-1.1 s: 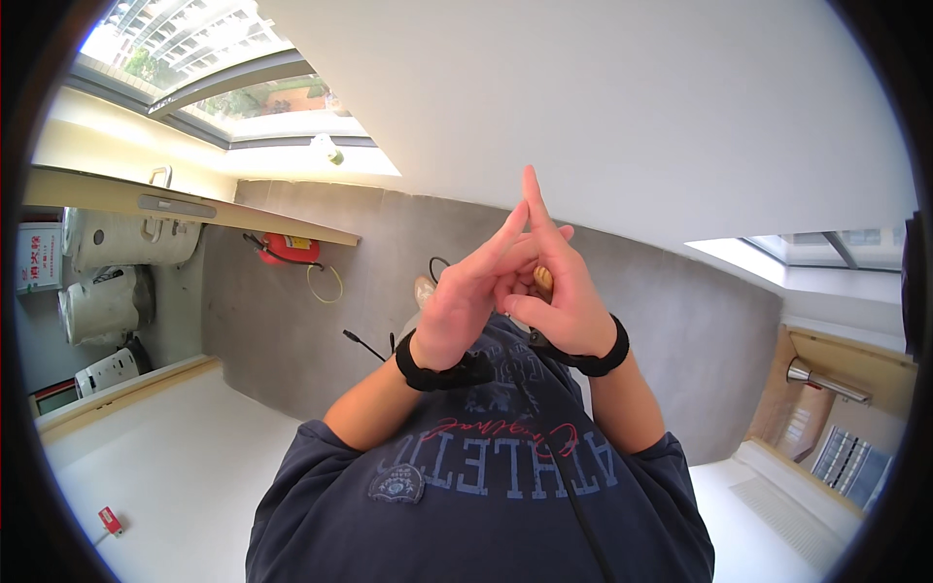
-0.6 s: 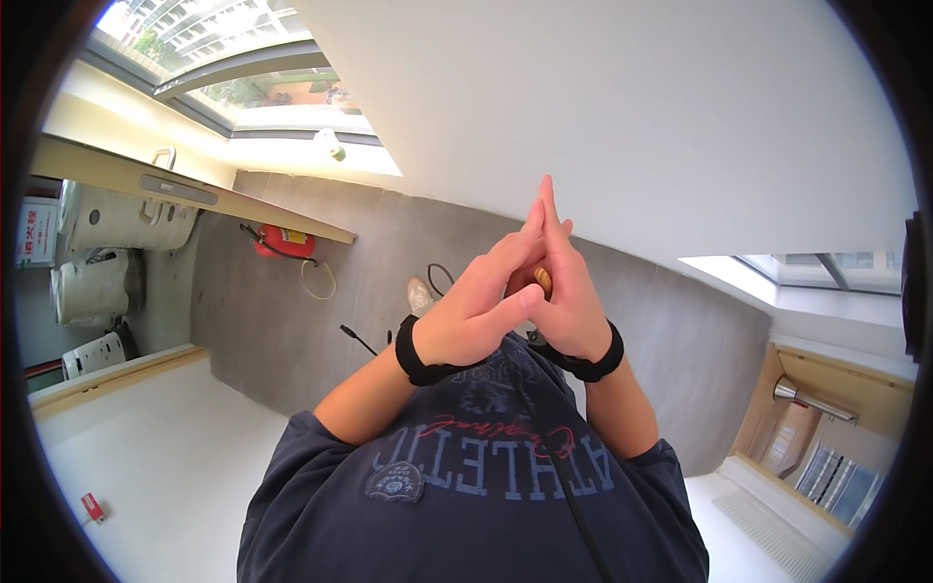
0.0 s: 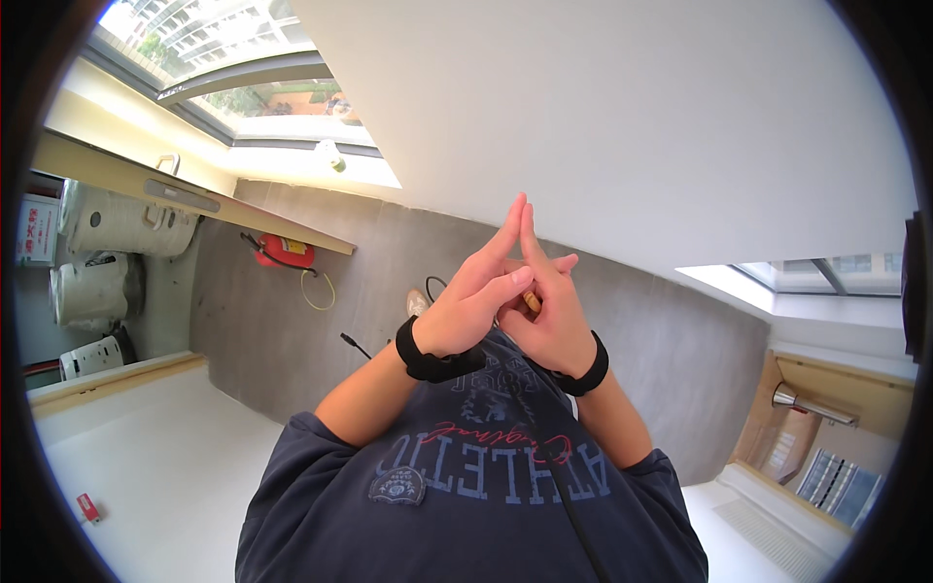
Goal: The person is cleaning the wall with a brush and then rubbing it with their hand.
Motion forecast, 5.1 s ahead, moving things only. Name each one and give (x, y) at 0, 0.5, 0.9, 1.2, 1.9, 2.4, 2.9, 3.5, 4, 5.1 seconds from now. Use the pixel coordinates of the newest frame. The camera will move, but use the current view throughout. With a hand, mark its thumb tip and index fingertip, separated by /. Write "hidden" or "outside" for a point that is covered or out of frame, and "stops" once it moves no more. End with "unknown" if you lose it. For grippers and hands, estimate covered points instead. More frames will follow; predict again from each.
wooden-handled brush: (532, 302) (536, 290) (540, 281) (545, 280) (559, 279) (543, 346) (494, 361) (559, 216) (823, 217) hidden
left hand: (527, 271)/(521, 196) (541, 304)/(509, 196) (554, 311)/(524, 205) (547, 284)/(509, 197) (574, 310)/(550, 194) (391, 250)/(535, 179) (397, 218)/(504, 159) (407, 239)/(408, 261) (356, 267)/(348, 246) (553, 425)/(541, 436)
right hand: (511, 310)/(528, 206) (508, 308)/(518, 211) (518, 280)/(539, 192) (502, 297)/(519, 205) (522, 275)/(557, 186) (506, 350)/(506, 243) (466, 362)/(437, 271) (552, 193)/(547, 168) (830, 242)/(830, 230) (828, 280)/(826, 267)

